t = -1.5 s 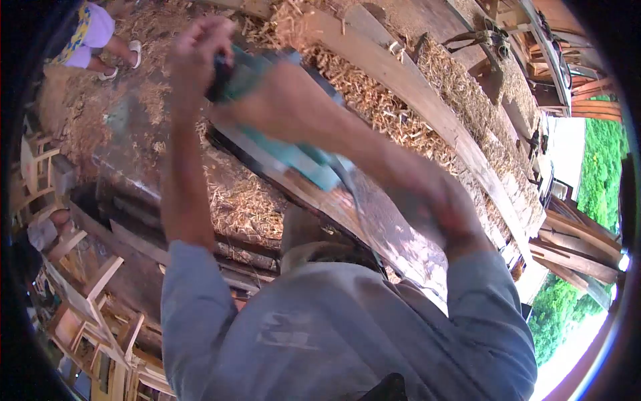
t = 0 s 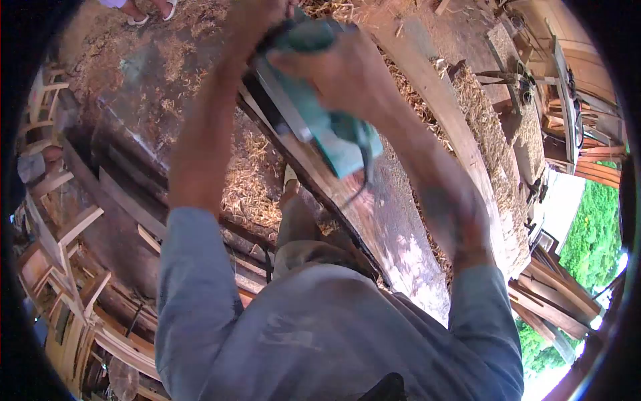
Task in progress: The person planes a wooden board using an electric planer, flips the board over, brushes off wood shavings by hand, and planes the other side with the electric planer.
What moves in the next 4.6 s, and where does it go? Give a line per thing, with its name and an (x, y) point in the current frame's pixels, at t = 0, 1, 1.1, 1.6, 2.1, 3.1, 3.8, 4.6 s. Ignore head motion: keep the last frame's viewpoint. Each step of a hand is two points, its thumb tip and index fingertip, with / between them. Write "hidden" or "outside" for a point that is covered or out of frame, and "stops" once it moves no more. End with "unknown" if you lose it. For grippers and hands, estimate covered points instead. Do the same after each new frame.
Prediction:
green electric planer: (319, 95) (404, 242) (392, 205) (324, 116) (429, 297) hidden (438, 319) (438, 257)
left hand: outside (430, 212)/(433, 206) (414, 147)/(416, 143) outside (445, 295)/(446, 291) unknown
right hand: (282, 65)/(286, 46) (402, 282)/(411, 268) (390, 243)/(397, 222) (313, 76)/(322, 71) (421, 323)/(427, 319) unknown

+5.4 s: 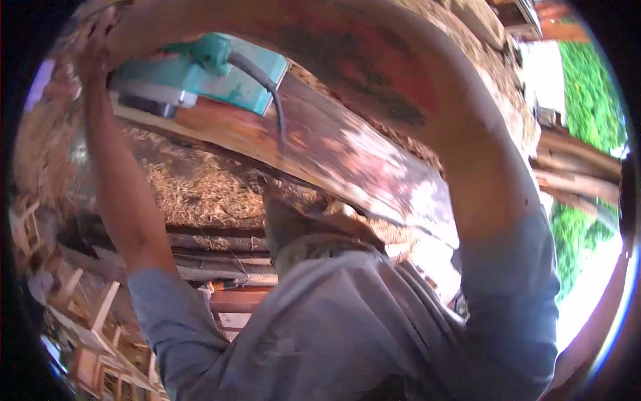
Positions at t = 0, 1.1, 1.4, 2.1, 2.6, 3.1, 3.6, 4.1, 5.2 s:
green electric planer: (185, 72) (404, 212) (212, 132) (298, 181) (476, 246) (484, 233) (405, 169) (496, 244) (494, 233)
left hand: (119, 14)/(121, 20) (404, 148)/(393, 145) (111, 84)/(105, 88) (173, 138)/(165, 113) (492, 243)/(492, 238) (494, 215)/(493, 213) (392, 115)/(396, 96) (496, 236)/(497, 233) (496, 230)/(497, 225)
right hand: (159, 72)/(177, 61) (411, 242)/(412, 220) (183, 137)/(172, 123) (250, 175)/(244, 143) (477, 268)/(479, 261) (483, 257)/(482, 244) (422, 208)/(420, 158) (492, 264)/(492, 256) (495, 258)/(494, 251)

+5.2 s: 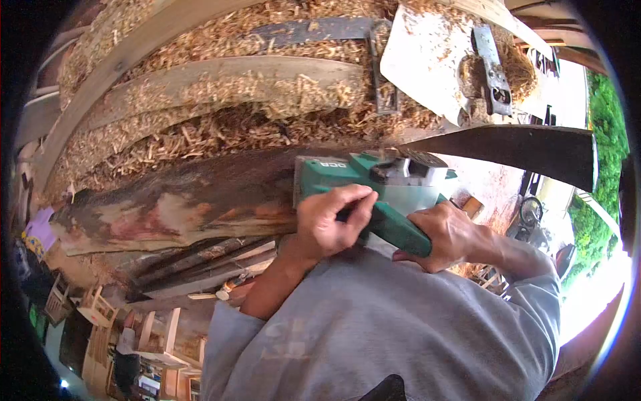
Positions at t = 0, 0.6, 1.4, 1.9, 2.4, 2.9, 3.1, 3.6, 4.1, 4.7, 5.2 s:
green electric planer: (379, 200) (228, 191) (461, 196) (411, 203) (305, 223) (181, 251) (172, 236) (376, 255) (444, 233) (345, 264) (195, 273)
left hand: (372, 197)/(366, 187) (128, 205)/(126, 198) (469, 198)/(468, 190) (423, 201)/(418, 191) (300, 196)/(298, 187) (116, 206)/(124, 200) (81, 223)/(93, 226) (359, 231)/(356, 222) (452, 212)/(446, 206) (316, 229)/(310, 217) (219, 299)/(215, 295)
right hand: (404, 255)/(411, 234) (199, 270)/(184, 240) (476, 238)/(482, 225) (434, 253)/(441, 236) (340, 272)/(352, 249) (176, 272)/(165, 246) (138, 234)/(138, 232) (395, 269)/(393, 258) (458, 260)/(465, 244) (364, 278)/(375, 269) (174, 286)/(170, 266)

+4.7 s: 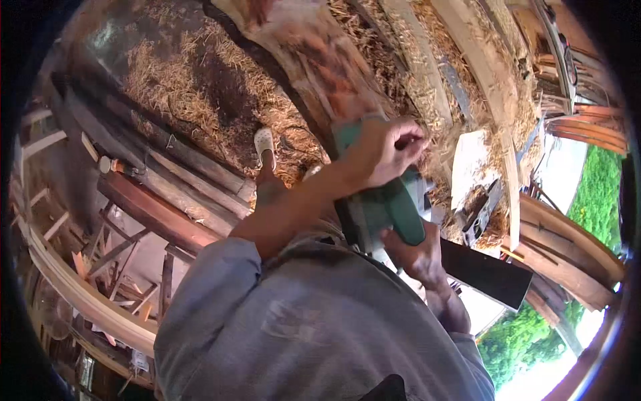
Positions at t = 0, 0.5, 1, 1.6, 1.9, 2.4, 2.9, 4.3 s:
green electric planer: (383, 195) (278, 40) (370, 164) (436, 241) (431, 218) (434, 156) (384, 98) (422, 146)
left hand: (426, 140)/(419, 133) (167, 115)/(164, 112) (346, 114)/(325, 77) (448, 237)/(459, 229) (445, 211)/(455, 203) (429, 120)/(434, 112) (367, 5)/outside (434, 122)/(438, 115)
right hand: (379, 226)/(388, 228) (248, 14)/(274, 9) (360, 172)/(368, 144) (431, 281)/(440, 277) (426, 269)/(435, 264) (422, 203)/(428, 196) (382, 86)/(388, 93) (411, 199)/(415, 195)

